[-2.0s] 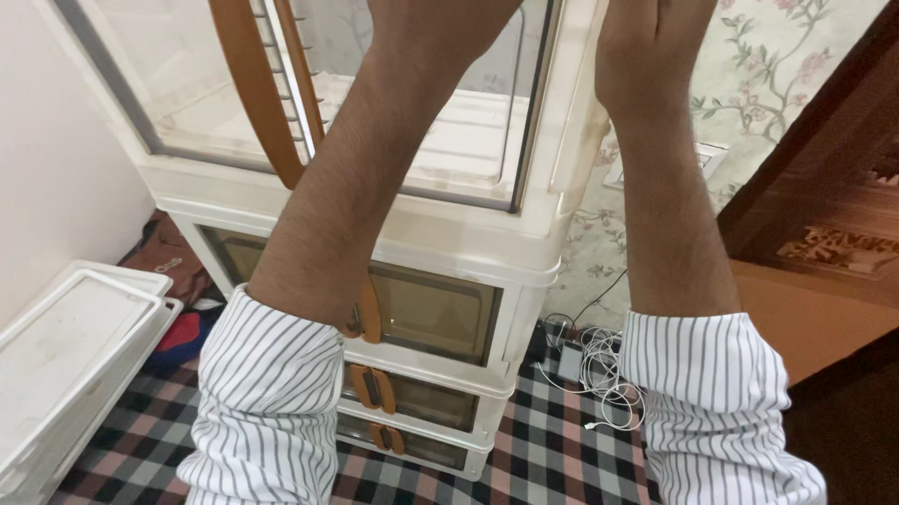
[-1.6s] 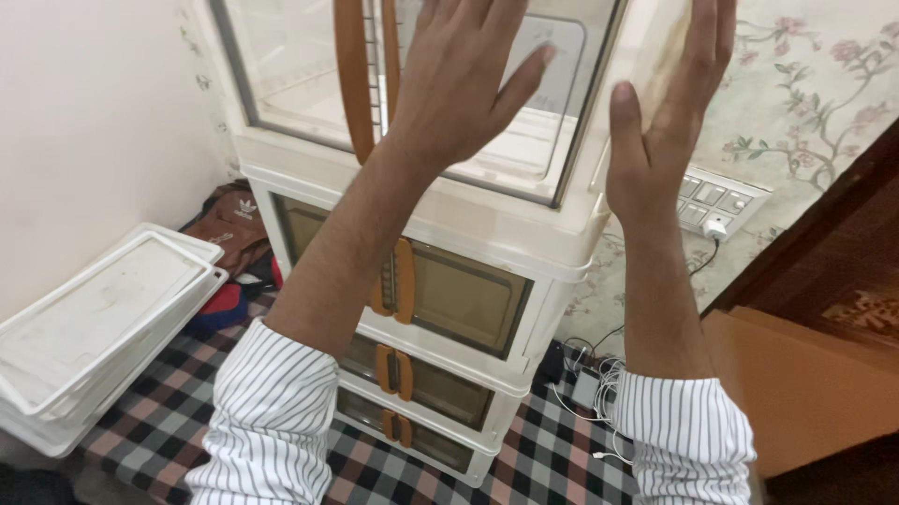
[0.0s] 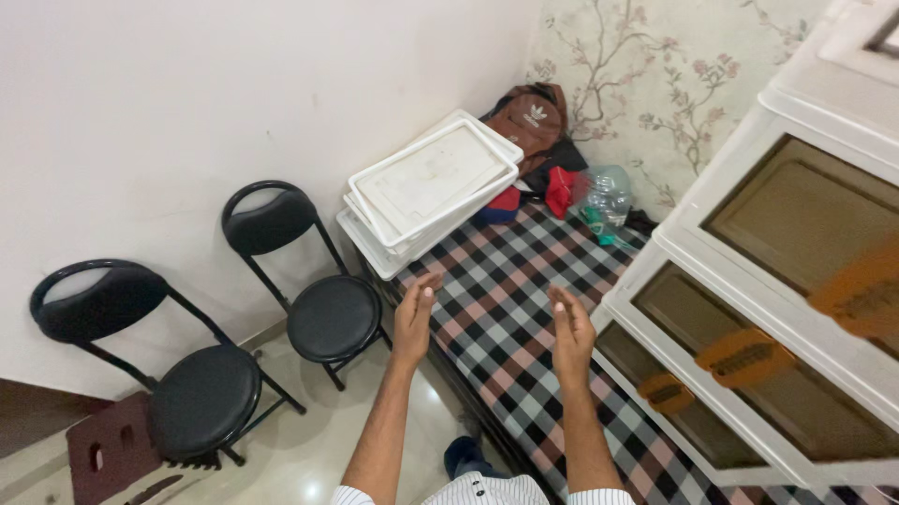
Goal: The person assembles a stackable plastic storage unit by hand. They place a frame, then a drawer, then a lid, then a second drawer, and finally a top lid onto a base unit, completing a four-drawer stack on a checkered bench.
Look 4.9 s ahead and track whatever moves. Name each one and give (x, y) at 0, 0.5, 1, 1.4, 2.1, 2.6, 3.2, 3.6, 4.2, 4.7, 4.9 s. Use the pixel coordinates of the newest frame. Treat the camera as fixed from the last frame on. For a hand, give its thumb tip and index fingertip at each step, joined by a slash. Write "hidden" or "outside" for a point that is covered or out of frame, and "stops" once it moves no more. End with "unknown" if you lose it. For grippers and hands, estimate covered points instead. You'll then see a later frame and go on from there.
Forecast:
white rectangular plastic frame: (434, 180) (434, 180) (434, 180) (436, 179) (438, 176) (457, 173) (484, 172) (502, 225) (592, 311) (867, 325) outside
left hand: (427, 288)/(438, 275) (401, 252)/(407, 247) (394, 226)/(391, 225) (392, 254)/(370, 263) (395, 245)/(388, 243) (386, 225)/(378, 211) (383, 193)/(381, 175) (386, 238)/(384, 206) (444, 284)/(447, 250) (618, 270)/(622, 214) (708, 258)/(712, 191)
right hand: (561, 304)/(556, 288) (510, 248)/(505, 242) (506, 203)/(504, 197) (502, 199)/(513, 185) (510, 186)/(527, 174) (540, 196)/(558, 184) (561, 254)/(579, 244) (559, 367)/(591, 359) outside outside outside

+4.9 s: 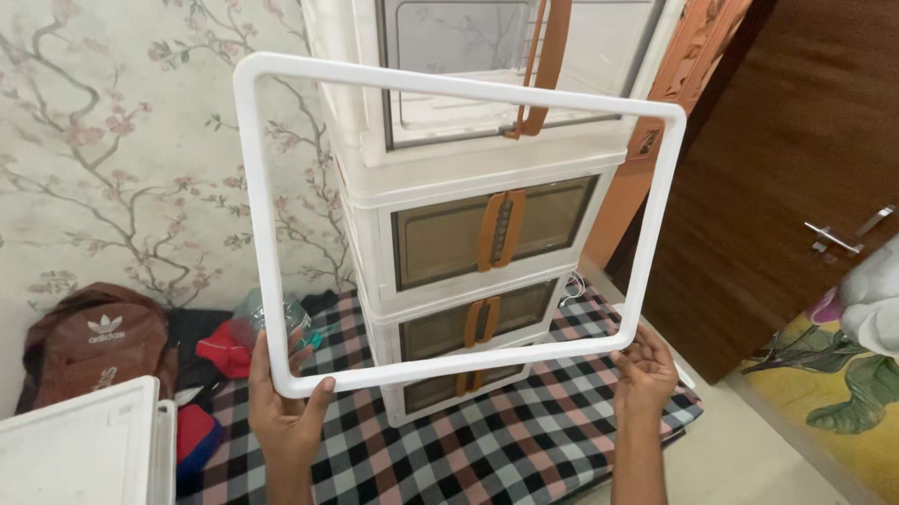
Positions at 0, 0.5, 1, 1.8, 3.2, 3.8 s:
white rectangular plastic frame: (458, 231) (476, 85) (505, 13) outside outside outside
left hand: (330, 376)/(263, 333) (348, 239)/(276, 192) (356, 96)/(322, 51) outside unknown
right hand: (614, 352)/(638, 325) (629, 230)/(655, 205) (659, 86)/(686, 63) outside outside outside

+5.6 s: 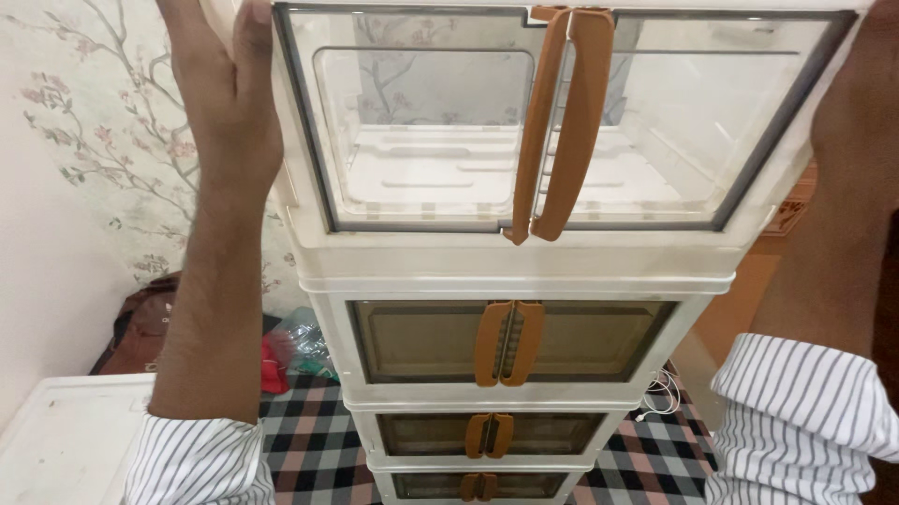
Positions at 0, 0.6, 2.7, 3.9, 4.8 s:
left hand: (258, 12)/outside (481, 66)/outside (435, 186)/(415, 97) outside outside
right hand: (851, 41)/outside (641, 79)/outside unknown

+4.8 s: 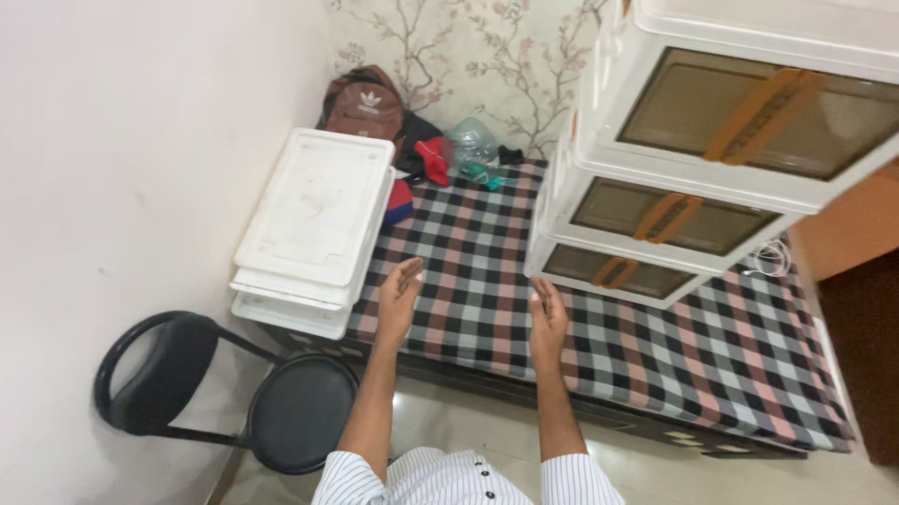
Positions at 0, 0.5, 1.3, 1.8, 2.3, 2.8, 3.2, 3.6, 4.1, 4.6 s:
white plastic lid: (317, 205) (317, 205) (317, 205) (318, 191) (313, 184) (326, 172) (336, 190) (366, 200) (415, 210) (471, 232)
left hand: (419, 274)/(419, 257) (312, 272)/(313, 261) (316, 261)/(315, 258) (343, 269)/(317, 286) (330, 270)/(302, 285) (305, 275)/(286, 273) (275, 281)/(254, 276) (265, 285)/(247, 269) (299, 271)/(303, 261) (350, 296)/(360, 291)
right hand: (532, 294)/(541, 275) (415, 258)/(419, 242) (378, 214)/(377, 205) (364, 202)/(368, 200) (356, 190)/(360, 188) (358, 184)/(359, 183) (385, 193)/(383, 193) (449, 226)/(470, 199) (503, 274)/(520, 250) (573, 311)/(588, 295)

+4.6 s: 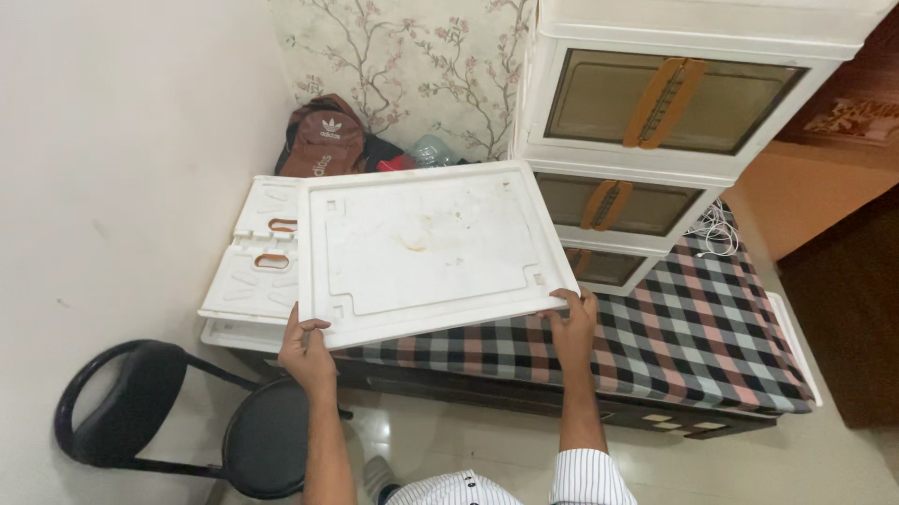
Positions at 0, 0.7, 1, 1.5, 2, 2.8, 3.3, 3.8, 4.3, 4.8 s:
white plastic lid: (431, 250) (608, 241) (649, 219) (695, 106) outside outside outside outside outside outside
left hand: (316, 332)/(325, 325) (518, 326)/(499, 306) (554, 298)/(538, 276) (575, 201)/(567, 179) (611, 60)/(596, 30) outside outside outside outside outside
right hand: (543, 311)/(554, 293) (695, 350)/(713, 338) (727, 342)/(749, 332) (774, 249)/(799, 238) (841, 115)/(873, 92) outside outside outside outside outside

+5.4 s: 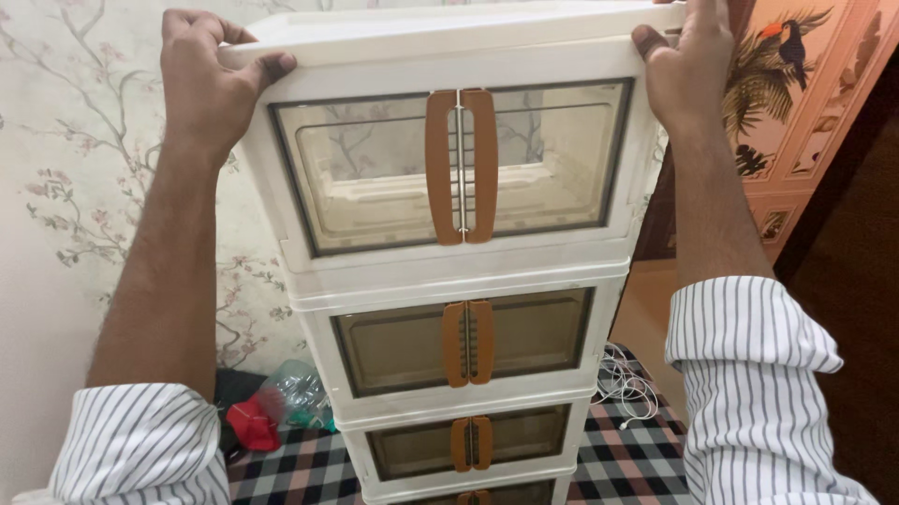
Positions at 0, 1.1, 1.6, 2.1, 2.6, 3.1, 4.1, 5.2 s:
white plastic lid: (457, 31) (450, 44) (448, 49) (420, 64) hidden hidden hidden hidden
left hand: (284, 66)/(247, 55) (287, 79)/(247, 67) (276, 94)/(222, 63) (274, 103)/(213, 39) (278, 134)/(212, 97) (283, 292)/(269, 253) outside outside
right hand: (637, 34)/(665, 0) (637, 46)/(662, 23) (652, 49)/(680, 20) (654, 67)/(674, 29) (608, 177)/(645, 134) (624, 338)/(632, 299) outside outside

